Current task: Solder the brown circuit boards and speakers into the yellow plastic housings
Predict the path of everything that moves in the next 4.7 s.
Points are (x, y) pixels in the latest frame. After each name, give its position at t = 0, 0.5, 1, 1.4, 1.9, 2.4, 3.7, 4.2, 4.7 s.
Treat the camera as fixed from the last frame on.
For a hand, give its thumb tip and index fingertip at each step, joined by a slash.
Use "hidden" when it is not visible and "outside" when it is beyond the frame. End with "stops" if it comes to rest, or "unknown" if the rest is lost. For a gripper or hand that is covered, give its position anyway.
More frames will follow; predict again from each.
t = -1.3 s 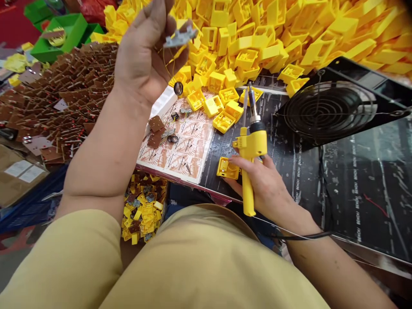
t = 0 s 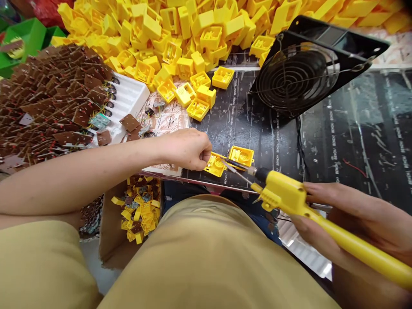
yellow soldering gun: (285, 193) (252, 199) (273, 196) (274, 189) (280, 179) (289, 178) hidden hidden (252, 185)
left hand: (200, 163)/(200, 166) (201, 161)/(202, 166) (200, 161)/(200, 166) (203, 162)/(205, 162) (197, 155)/(198, 154) (202, 154)/(199, 145) (205, 149)/(202, 151) (204, 150)/(201, 153) (204, 145)/(200, 150)
right hand: (281, 217)/(294, 190) (257, 213)/(261, 216) (280, 215)/(294, 219) (281, 207)/(288, 189) (285, 198)/(301, 169) (290, 202)/(309, 173) unknown

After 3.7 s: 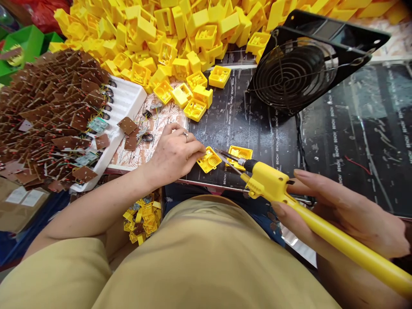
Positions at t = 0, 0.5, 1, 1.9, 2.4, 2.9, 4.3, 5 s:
yellow soldering gun: hidden hidden (250, 186) (304, 171) (278, 152) (260, 139) (265, 118) (285, 128)
yellow plastic housing: (239, 156) (239, 156) (239, 156) (239, 156) (239, 156) (233, 159) (220, 164) (219, 161)
left hand: (203, 149)/(200, 152) (202, 151)/(200, 154) (202, 145)/(198, 151) (199, 147)/(196, 153) (214, 174)/(226, 150) (153, 131)/(147, 127) (198, 152)/(213, 139) (207, 155)/(211, 152)

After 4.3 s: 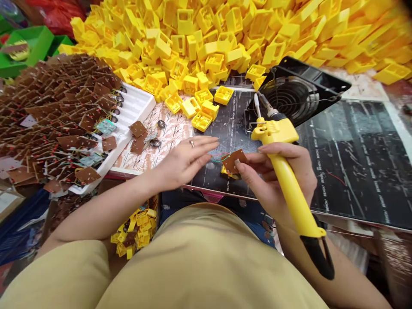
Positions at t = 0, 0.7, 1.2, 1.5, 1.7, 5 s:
yellow soldering gun: (276, 133) (287, 143) (287, 153) (296, 179) (301, 192) hidden
left hand: (212, 158)/(223, 148) (217, 162)/(220, 160) (210, 166)/(209, 167) (211, 168)/(210, 171) (209, 170)/(208, 171) (207, 179)/(211, 183)
right hand: (237, 170)/(261, 154) (231, 184)/(254, 158) (255, 184)/(261, 175) unknown

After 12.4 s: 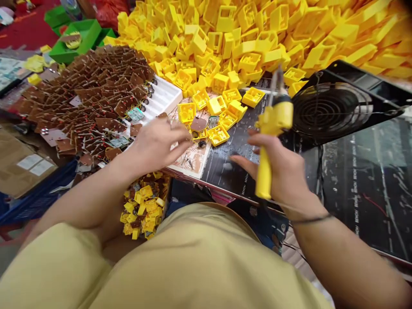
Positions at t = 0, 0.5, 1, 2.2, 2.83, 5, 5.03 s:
yellow soldering gun: (276, 118) (312, 103) (302, 89) hidden hidden (303, 204) (302, 204)
yellow plastic housing: (218, 135) (260, 137) (262, 125) hidden hidden (248, 175) (248, 175)
yellow plastic housing: (198, 132) (232, 130) (223, 126) hidden hidden (200, 124) (200, 124)
brown circuit board with speaker: (198, 124) (239, 108) (234, 117) hidden hidden (220, 133) (220, 133)
left hand: (192, 143)/(192, 140) (236, 108)/(230, 111) (229, 110)/(227, 109) unknown
right hand: (232, 157)/(245, 143) (256, 150)/(272, 127) (257, 134)/(268, 113) unknown

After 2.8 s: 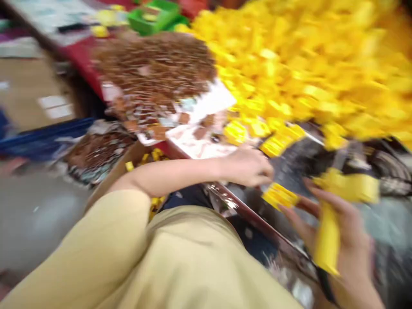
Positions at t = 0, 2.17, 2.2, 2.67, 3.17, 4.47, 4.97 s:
yellow soldering gun: hidden (343, 244) (342, 243) (346, 247) outside (302, 153) (318, 170)
yellow plastic housing: hidden (278, 198) (278, 198) (278, 198) (278, 198) (233, 190) (231, 197)
brown circuit board with speaker: hidden (267, 151) (267, 151) (267, 151) (267, 151) (268, 172) (274, 182)
left hand: (275, 184)/(271, 185) (269, 185)/(267, 187) (269, 185)/(267, 187) (271, 186)/(268, 188) (274, 197)/(268, 186) (227, 181)/(235, 186) (224, 186)/(229, 194)

